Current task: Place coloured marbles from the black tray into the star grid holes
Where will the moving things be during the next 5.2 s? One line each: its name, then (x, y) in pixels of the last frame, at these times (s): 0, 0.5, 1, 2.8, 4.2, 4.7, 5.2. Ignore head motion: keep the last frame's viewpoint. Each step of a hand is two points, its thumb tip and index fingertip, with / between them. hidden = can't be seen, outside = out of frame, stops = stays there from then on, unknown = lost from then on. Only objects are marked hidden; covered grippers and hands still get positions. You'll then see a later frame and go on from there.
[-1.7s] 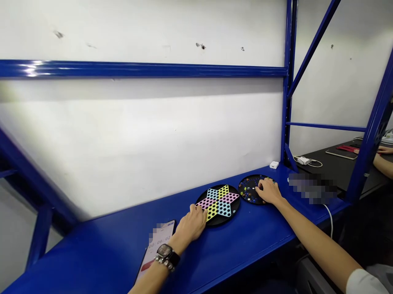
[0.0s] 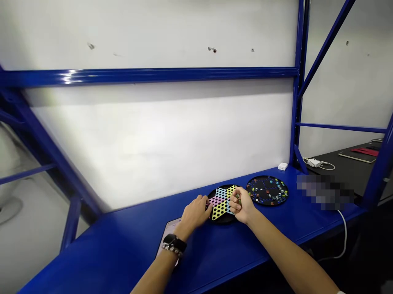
left hand: (210, 202)/(208, 204) (209, 207)/(206, 208) (207, 209)/(206, 213) (208, 216)/(203, 217) (233, 197)/(232, 199) (226, 197)/(225, 197) (219, 203)/(219, 202)
right hand: (234, 188)/(236, 193) (233, 187)/(234, 194) (232, 188)/(234, 194) (230, 192)/(227, 196) (227, 192)/(229, 198) (251, 181)/(255, 190) (257, 184)/(261, 188)

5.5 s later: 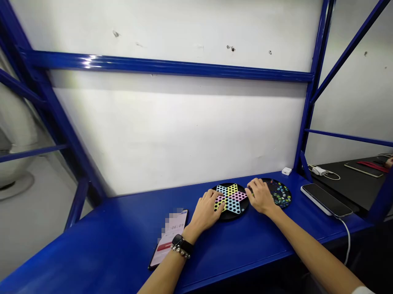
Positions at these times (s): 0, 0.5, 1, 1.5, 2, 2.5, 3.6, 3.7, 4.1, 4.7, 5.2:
left hand: (224, 202)/(224, 197) (233, 220)/(236, 203) (235, 219)/(236, 202) (232, 209)/(233, 201) (233, 210)/(234, 202) (233, 210)/(234, 203) (232, 213)/(234, 206) stops
right hand: (247, 188)/(247, 189) (231, 215)/(226, 203) (240, 200)/(234, 193) (269, 189)/(265, 188) (258, 193)/(254, 192) (252, 195)/(249, 195) (248, 194)/(246, 193) (260, 186)/(258, 184) (283, 186)/(279, 182) (282, 188)/(279, 186) (244, 201)/(240, 200)

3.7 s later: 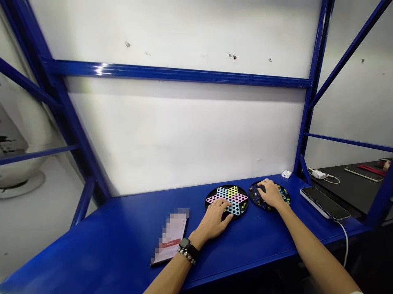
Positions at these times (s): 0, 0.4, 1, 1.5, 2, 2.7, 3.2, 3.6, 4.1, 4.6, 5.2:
right hand: (259, 187)/(257, 186) (282, 188)/(278, 184) (281, 190)/(279, 188) (243, 202)/(240, 201) (283, 192)/(281, 192) (287, 200)/(284, 201) (281, 193)/(278, 194) (280, 195)/(277, 197) (274, 197)/(269, 198) (270, 204)/(267, 203) (275, 202)/(271, 201)

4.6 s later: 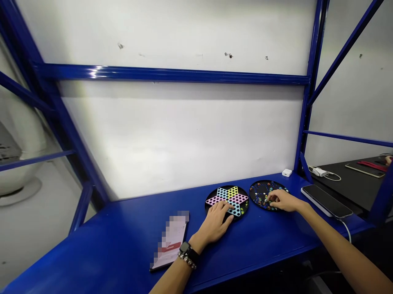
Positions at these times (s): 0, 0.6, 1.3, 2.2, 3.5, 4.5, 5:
left hand: (232, 215)/(235, 209) (232, 216)/(235, 209) (232, 216)/(235, 209) (231, 215)/(234, 209) (249, 218)/(251, 204) stops
right hand: (271, 204)/(268, 203) (276, 202)/(272, 201) (242, 207)/(240, 208) (277, 186)/(278, 183) (273, 187)/(275, 191) (271, 188)/(274, 194) (278, 200)/(276, 198)

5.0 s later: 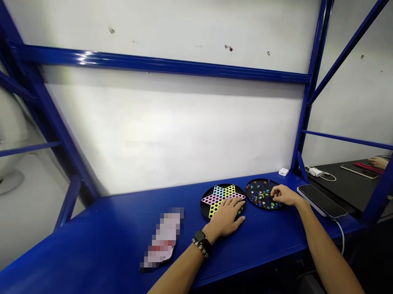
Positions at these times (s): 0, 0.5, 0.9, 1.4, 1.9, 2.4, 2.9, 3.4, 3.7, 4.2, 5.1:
right hand: (275, 199)/(272, 198) (275, 196)/(273, 195) (274, 200)/(273, 198) (283, 176)/(282, 177) (277, 203)/(283, 203) (277, 189)/(283, 193) (268, 193)/(276, 197) (275, 201)/(278, 202) (271, 193)/(277, 196) (268, 180)/(270, 185) (255, 188)/(256, 187)

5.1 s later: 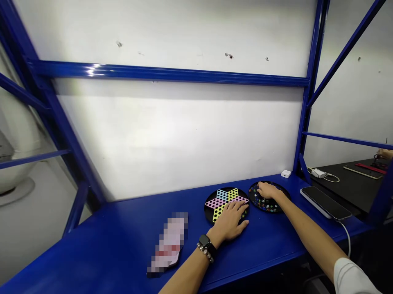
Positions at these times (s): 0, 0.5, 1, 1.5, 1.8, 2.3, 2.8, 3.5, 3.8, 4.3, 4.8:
right hand: (259, 190)/(260, 189) (241, 192)/(242, 190) (240, 191)/(238, 187) (260, 192)/(257, 189) (266, 201)/(264, 202) (277, 208)/(271, 208) (274, 211)/(266, 209) (242, 192)/(241, 193) (243, 193)/(244, 197) (263, 174)/(261, 179) (272, 176)/(273, 183)

